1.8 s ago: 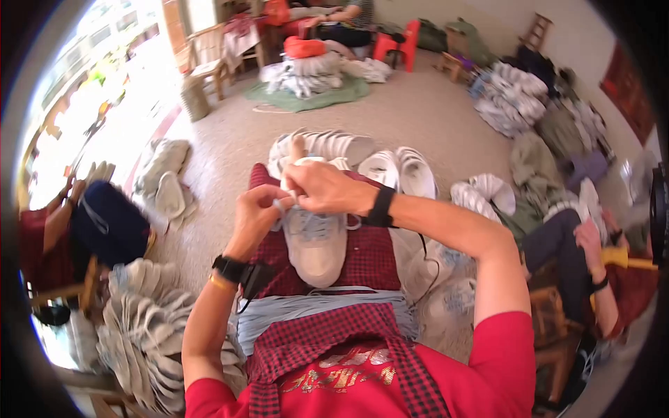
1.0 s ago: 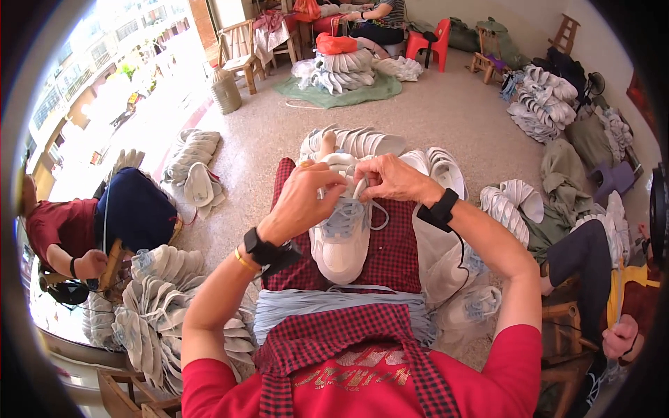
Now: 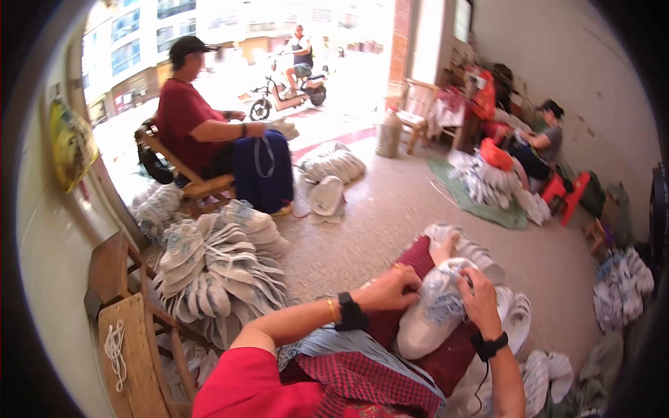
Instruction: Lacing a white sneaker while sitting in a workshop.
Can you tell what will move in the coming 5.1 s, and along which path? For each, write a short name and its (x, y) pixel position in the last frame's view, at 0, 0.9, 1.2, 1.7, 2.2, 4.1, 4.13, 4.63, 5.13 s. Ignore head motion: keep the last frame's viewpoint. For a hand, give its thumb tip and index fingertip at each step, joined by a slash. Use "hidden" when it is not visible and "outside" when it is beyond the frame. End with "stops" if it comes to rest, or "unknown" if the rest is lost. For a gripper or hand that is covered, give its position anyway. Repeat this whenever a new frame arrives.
white sneaker upper: (436, 308) (427, 300) (500, 281) (511, 349) outside hidden hidden hidden hidden
white sneaker upper: hidden hidden (430, 307) (435, 312) (454, 197) (437, 296) (438, 299) (436, 302) (436, 307)
light blue shoelace: (443, 303) (435, 288) (526, 263) (554, 334) outside hidden hidden hidden hidden
left hand: (415, 297)/(419, 291) (398, 281)/(403, 274) (393, 279)/(396, 275) (457, 273)/(450, 263) (410, 196)/(419, 196) (444, 245)/(447, 249) (448, 249)/(451, 251) (460, 257)/(454, 256) (457, 261)/(457, 260)
right hand: (461, 280)/(463, 275) (455, 262)/(459, 266) (516, 254)/(506, 249) (528, 264)/(516, 266) (507, 278)/(498, 275) (480, 293)/(479, 284) (477, 293)/(479, 284) (465, 293)/(486, 279) (466, 288)/(475, 280)

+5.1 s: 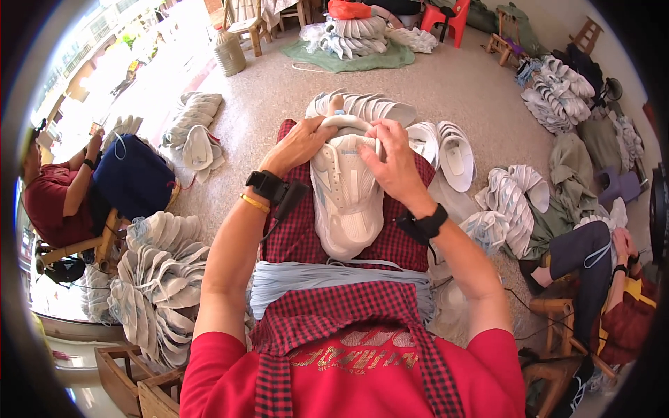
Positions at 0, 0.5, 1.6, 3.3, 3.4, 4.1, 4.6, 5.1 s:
white sneaker upper: (346, 190) (343, 191) (341, 169) (344, 177) (346, 177) (345, 190) (347, 193) (342, 195)
left hand: (334, 131)/(337, 129) (325, 132)/(327, 123) (313, 87)/(319, 89) (336, 103)/(336, 108) (339, 107)/(339, 111) (340, 131)/(343, 126) (349, 144)/(353, 134) (345, 142)/(340, 129)
right hand: (361, 153)/(368, 139) (348, 162)/(352, 135) (391, 134)/(389, 128) (400, 198)/(399, 181) (397, 196)/(397, 179) (369, 195)/(384, 151) (363, 203)/(386, 152) (354, 185)/(350, 149)

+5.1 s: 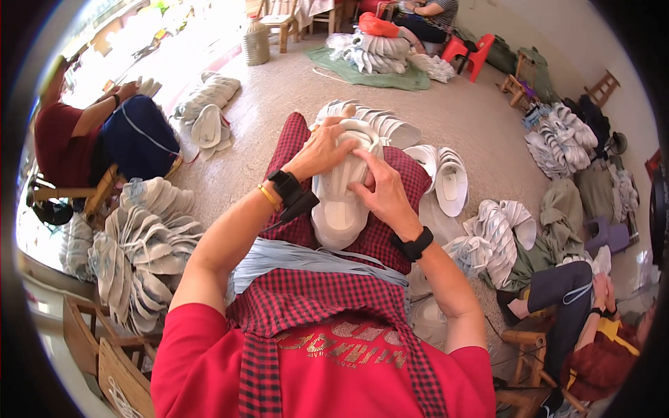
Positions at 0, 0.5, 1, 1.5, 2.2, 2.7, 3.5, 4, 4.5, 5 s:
light blue shoelace: hidden hidden hidden hidden (342, 258) (358, 199) (400, 200) (395, 215) (398, 231) (352, 195)
left hand: (352, 143)/(350, 132) (356, 176)/(355, 137) (351, 175)/(354, 142) (351, 195)/(341, 135) (316, 257)/(314, 256) (288, 187)/(283, 201) (370, 190)/(364, 193) (375, 201)/(362, 205) (397, 212)/(383, 215) (337, 182)/(334, 184)
right hand: (354, 184)/(357, 149) (375, 176)/(375, 144) (367, 158)/(369, 147) (372, 163)/(375, 146) (363, 261)/(363, 254) (442, 204)/(433, 216) (464, 172)/(463, 163) (415, 219)/(414, 227) (400, 199)/(392, 206) (365, 199)/(363, 198)

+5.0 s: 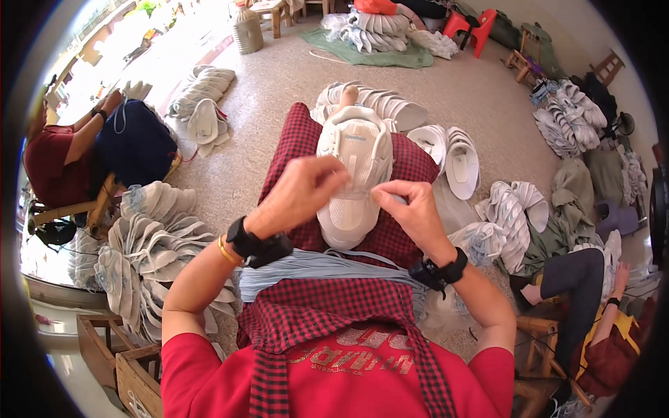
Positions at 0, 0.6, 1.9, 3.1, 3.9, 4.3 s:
light blue shoelace: (361, 191) (380, 189) (373, 191) (348, 186) (351, 190) (373, 194)
left hand: (343, 178)/(340, 179) (341, 168)/(330, 160) (344, 165)/(334, 159) unknown
right hand: (376, 195)/(373, 193) (368, 191)/(369, 187) (361, 190)/(364, 187) (402, 203)/(404, 197) (471, 213)/(471, 211) (482, 218)/(482, 215)

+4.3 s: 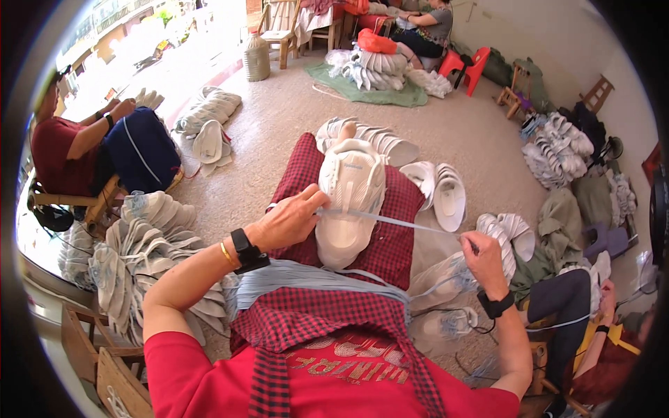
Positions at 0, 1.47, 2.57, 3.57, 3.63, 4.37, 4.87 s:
light blue shoelace: (366, 216) (364, 238) (346, 216) (343, 217) (344, 217) (364, 231) (370, 221)
left hand: (315, 216)/(323, 203) (37, 233)/(33, 228) (318, 206)/(322, 200) (317, 218)/(325, 211) (319, 217)/(326, 211) (336, 219)/(346, 208) (325, 210)/(336, 201)
right hand: (465, 240)/(465, 238) (621, 299)/(625, 292) (367, 221)/(373, 218) (360, 220)/(363, 217) (361, 220)/(364, 216) (369, 215)/(365, 204) (377, 213)/(367, 209)

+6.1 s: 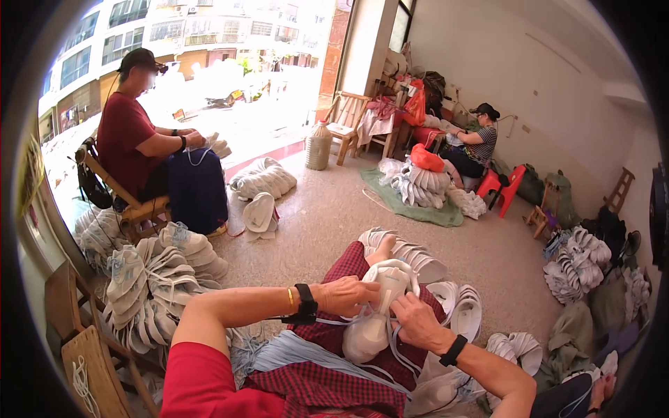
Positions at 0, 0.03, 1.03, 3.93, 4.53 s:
light blue shoelace: (388, 326) (388, 326) (391, 337) (375, 311) hidden
left hand: (359, 306)/(368, 303) (360, 307)/(369, 304) (376, 308)/(368, 302) unknown
right hand: (396, 321)/(397, 309) (396, 321)/(396, 310) (394, 309)/(396, 306) (387, 337)/(389, 331) (415, 287)/(422, 272)

